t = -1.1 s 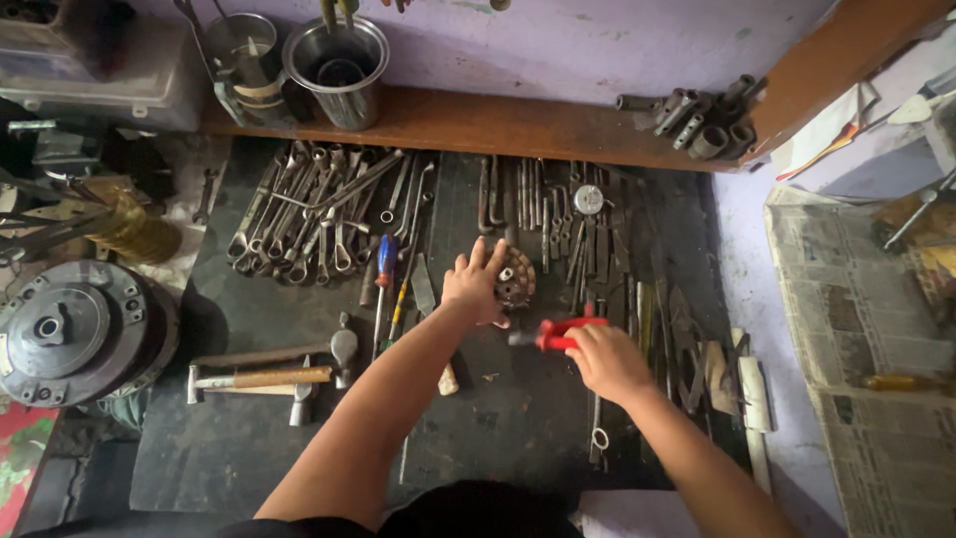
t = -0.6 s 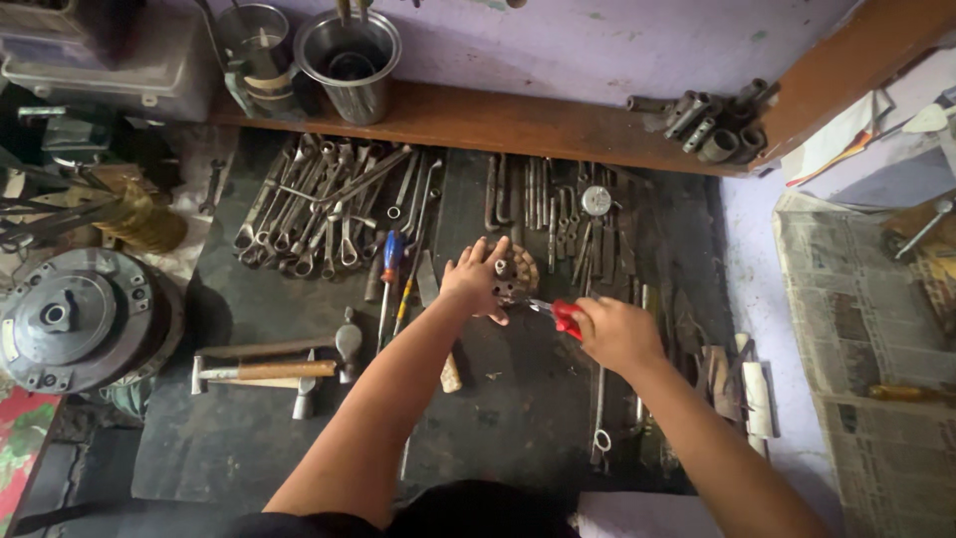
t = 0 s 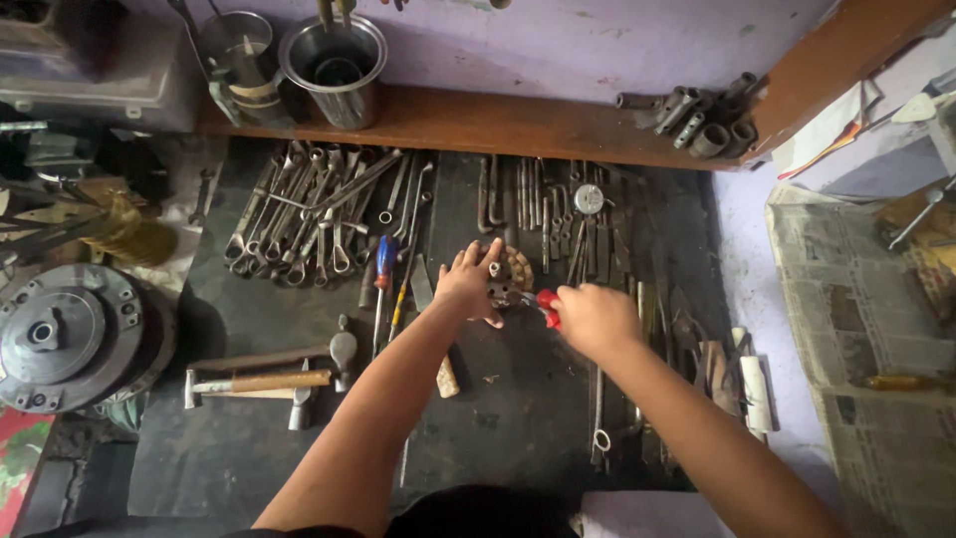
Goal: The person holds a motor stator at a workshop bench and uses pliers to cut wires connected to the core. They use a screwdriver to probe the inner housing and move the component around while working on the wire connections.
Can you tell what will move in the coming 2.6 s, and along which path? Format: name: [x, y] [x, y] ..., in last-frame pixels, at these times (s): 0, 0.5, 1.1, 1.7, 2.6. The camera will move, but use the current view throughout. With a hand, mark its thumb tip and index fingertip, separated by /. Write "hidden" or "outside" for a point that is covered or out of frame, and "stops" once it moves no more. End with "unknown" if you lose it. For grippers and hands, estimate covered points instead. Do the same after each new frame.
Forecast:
red-handled pliers: [544, 303] [532, 292] [546, 318] stops
right hand: [554, 302]/[567, 307] [547, 300]/[552, 303] [555, 315]/[553, 307] [549, 342]/[563, 328] [575, 343]/[568, 326]

